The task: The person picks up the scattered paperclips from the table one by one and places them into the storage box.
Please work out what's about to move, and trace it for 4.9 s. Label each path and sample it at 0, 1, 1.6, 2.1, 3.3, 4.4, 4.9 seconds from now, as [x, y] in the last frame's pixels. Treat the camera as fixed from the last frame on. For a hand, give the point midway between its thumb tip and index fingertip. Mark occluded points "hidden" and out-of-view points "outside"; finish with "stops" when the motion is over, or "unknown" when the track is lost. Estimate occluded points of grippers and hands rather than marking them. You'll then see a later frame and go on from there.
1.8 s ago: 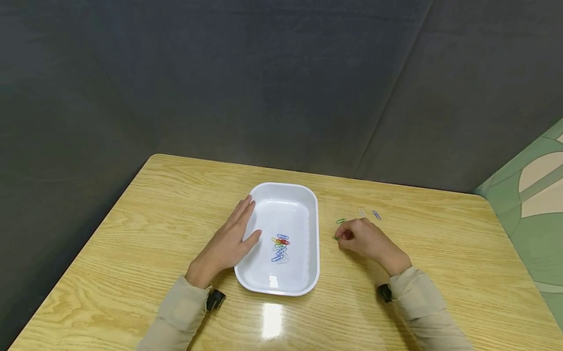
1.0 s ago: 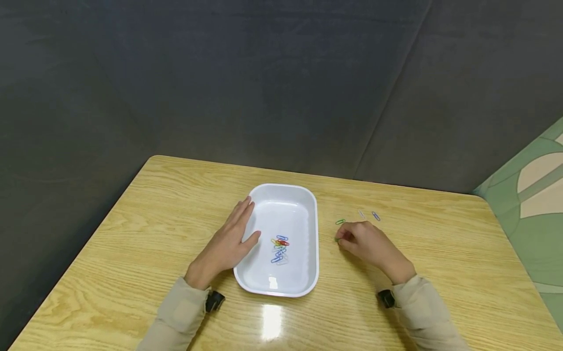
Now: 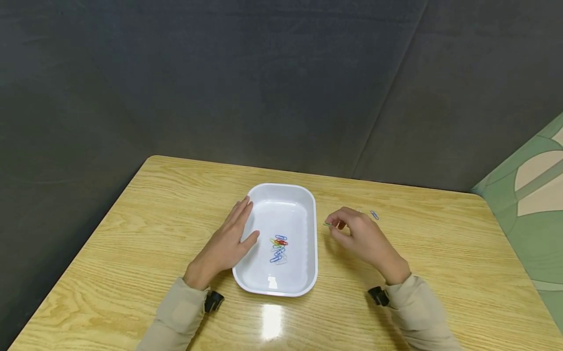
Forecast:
dark green paperclip: [327, 224] [299, 219] [286, 224] [281, 228] [279, 237] stops
right hand: [336, 226] [308, 222] [294, 226] [288, 231] [287, 236] [303, 221] [332, 215]

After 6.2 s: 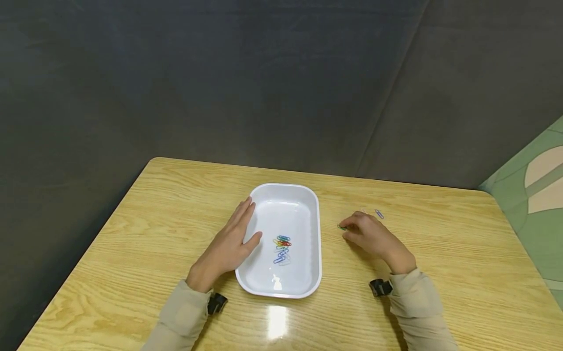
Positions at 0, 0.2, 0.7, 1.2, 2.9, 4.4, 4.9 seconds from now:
green paperclip: [343, 227] [342, 232] [343, 233] [342, 234] [342, 229] [331, 216] [311, 216]
right hand: [348, 230] [349, 234] [351, 236] [351, 236] [353, 230] [337, 219] [318, 220]

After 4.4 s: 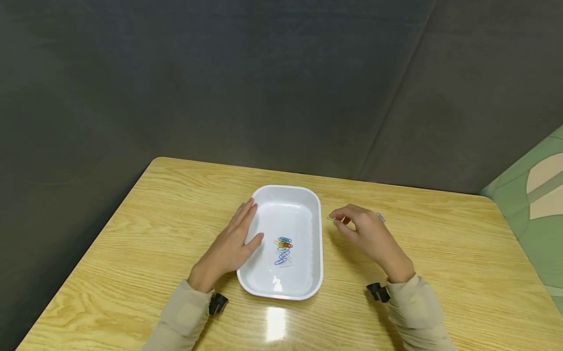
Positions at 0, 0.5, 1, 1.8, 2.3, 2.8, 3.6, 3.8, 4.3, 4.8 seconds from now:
green paperclip: [333, 218] [313, 218] [296, 222] [283, 231] [281, 236] stops
right hand: [338, 222] [320, 222] [304, 225] [291, 234] [289, 236] [290, 235] [300, 227] [303, 225] [318, 219] [333, 217]

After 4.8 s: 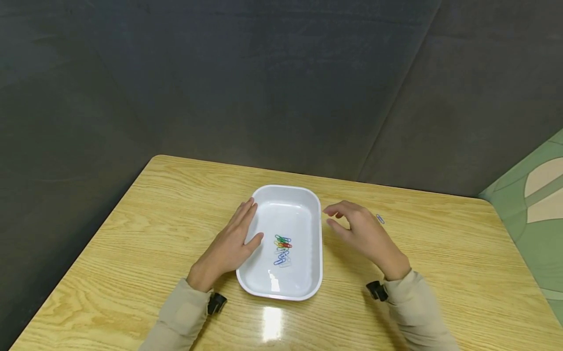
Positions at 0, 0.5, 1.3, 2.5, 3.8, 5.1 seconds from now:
right hand: [333, 218] [352, 219] [378, 218] [386, 220] [387, 227] [386, 232]

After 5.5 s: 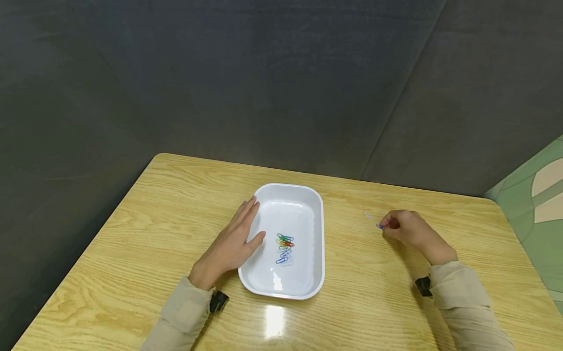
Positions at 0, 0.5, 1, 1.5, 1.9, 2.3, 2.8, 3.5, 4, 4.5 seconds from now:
blue paperclip: [380, 226] [378, 228] [372, 223] [365, 222] [351, 222] [340, 221] [324, 217] [302, 221] [291, 225] [285, 230]
right hand: [389, 231] [387, 231] [381, 226] [374, 228] [362, 226] [350, 224] [336, 221] [311, 224] [301, 228] [295, 232]

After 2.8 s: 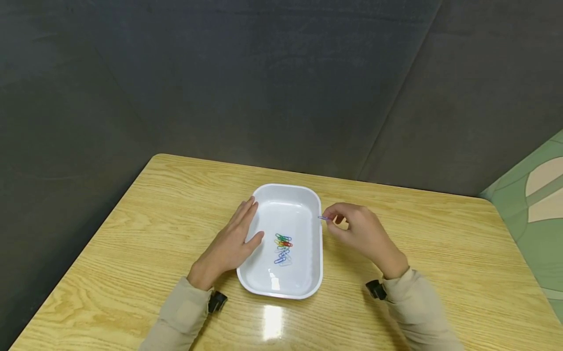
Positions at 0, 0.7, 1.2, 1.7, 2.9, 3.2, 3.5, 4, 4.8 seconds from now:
blue paperclip: [322, 217] [300, 221] [289, 225] [283, 230] [282, 237] stops
right hand: [334, 221] [309, 224] [299, 228] [293, 232] [291, 233] [295, 227] [302, 223] [318, 217] [341, 217]

